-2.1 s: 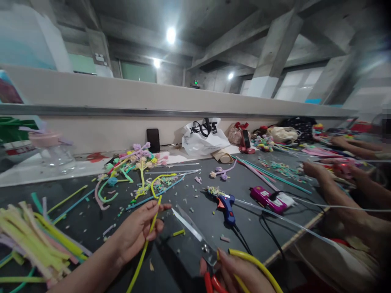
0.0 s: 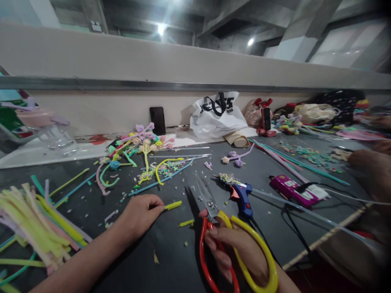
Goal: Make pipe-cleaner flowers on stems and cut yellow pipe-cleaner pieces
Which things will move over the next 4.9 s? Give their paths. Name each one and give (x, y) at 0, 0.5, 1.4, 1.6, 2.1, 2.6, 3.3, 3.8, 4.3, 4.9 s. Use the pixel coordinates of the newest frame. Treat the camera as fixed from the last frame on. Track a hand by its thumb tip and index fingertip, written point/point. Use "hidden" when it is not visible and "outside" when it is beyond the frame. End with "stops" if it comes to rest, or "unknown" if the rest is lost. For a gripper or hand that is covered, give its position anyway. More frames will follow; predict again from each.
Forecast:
scissors with red and yellow handles: (214, 221) (215, 224) (195, 249) (193, 245) (186, 245) (190, 243) (192, 255) (208, 245) (212, 244) (212, 224)
yellow pipe cleaner: (165, 208) (164, 209) (165, 208) (165, 208) (165, 208) (165, 208) (163, 209) (157, 202) (135, 242) (195, 240)
left hand: (163, 207)/(164, 214) (162, 208)/(163, 215) (160, 207)/(164, 213) (160, 208)/(164, 213) (160, 208)/(164, 213) (160, 208)/(165, 212) (160, 208)/(161, 213) (164, 199)/(161, 205) (160, 193)/(159, 196) (200, 252)/(195, 251)
right hand: (211, 228)/(210, 237) (211, 228)/(201, 218) (194, 249)/(191, 273) (191, 246)/(195, 275) (183, 242)/outside (187, 240)/(186, 265) (190, 262)/(183, 270) (211, 245)/(192, 253) (217, 245)/(196, 253) (198, 243)/(195, 214)

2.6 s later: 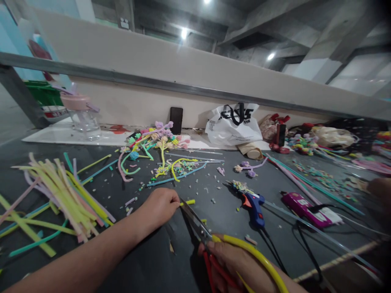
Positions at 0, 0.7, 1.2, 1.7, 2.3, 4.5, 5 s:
scissors with red and yellow handles: (208, 240) (210, 251) (227, 245) (232, 245) (232, 226) hidden (228, 268)
yellow pipe cleaner: (181, 204) (180, 205) (177, 197) (159, 230) (215, 238) (190, 218) (190, 219)
left hand: (176, 203)/(180, 208) (178, 203)/(177, 208) (185, 195)/(180, 201) (185, 189)/(181, 192) (221, 249)/(215, 248) (186, 218)/(186, 224) (187, 218)/(188, 226)
right hand: (205, 237)/(203, 260) (210, 256)/(199, 264) (230, 244)/(209, 249) (238, 246)/(214, 250) (221, 240)/(214, 214) unknown

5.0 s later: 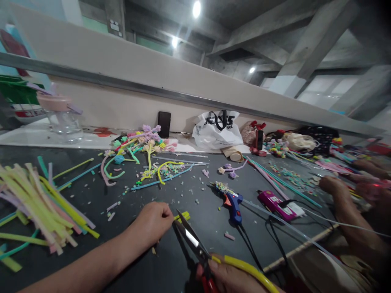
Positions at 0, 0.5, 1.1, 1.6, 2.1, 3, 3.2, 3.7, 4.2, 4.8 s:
scissors with red and yellow handles: (206, 260) (201, 253) (202, 254) (202, 255) (202, 256) (211, 220) (200, 217) (199, 215) (225, 219) (220, 228)
yellow pipe cleaner: (174, 218) (174, 218) (174, 218) (174, 218) (175, 218) (176, 231) (186, 239) (185, 236) (171, 214) (170, 219)
left hand: (171, 218)/(171, 225) (171, 219)/(173, 225) (170, 218)/(171, 225) (170, 217)/(171, 225) (171, 218)/(171, 225) (190, 230)/(184, 231) (188, 241)/(183, 241) (185, 239)/(184, 242) (167, 216)/(168, 222) (166, 221)/(166, 228)
right hand: (209, 257)/(201, 275) (205, 252)/(196, 268) (203, 251)/(195, 269) unknown

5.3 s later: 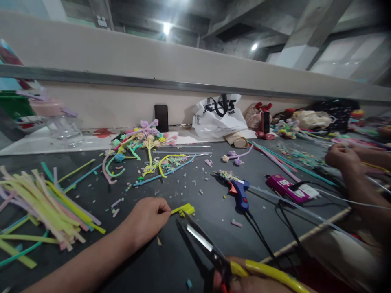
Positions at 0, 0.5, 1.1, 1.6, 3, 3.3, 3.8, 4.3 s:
scissors with red and yellow handles: (217, 231) (208, 247) (207, 246) (206, 245) (201, 205) (206, 193) (222, 208) (221, 208)
yellow pipe cleaner: (172, 212) (173, 212) (173, 212) (172, 211) (185, 214) (184, 213) (166, 214) (156, 253)
left hand: (166, 213)/(170, 220) (166, 213)/(170, 219) (165, 212)/(170, 219) (165, 213)/(170, 219) (180, 218)/(184, 222) (178, 215)/(180, 219) (162, 219)/(159, 224) (163, 249)/(159, 244)

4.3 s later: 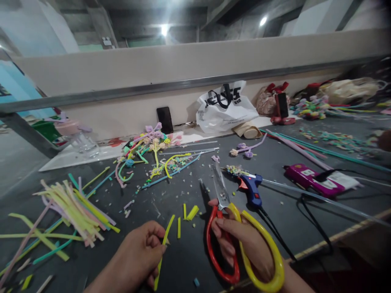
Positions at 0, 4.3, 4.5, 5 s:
scissors with red and yellow handles: (225, 206) (215, 238) (215, 256) (225, 234)
yellow pipe cleaner: (162, 251) (173, 228) (170, 228) (170, 227)
left hand: (168, 247)/(165, 242) (176, 221)/(178, 216) (173, 219)/(174, 217) (173, 214)/(174, 213)
right hand: (217, 217)/(210, 207) (215, 253)/(228, 265) (215, 281)/(214, 277) (223, 242)/(210, 247)

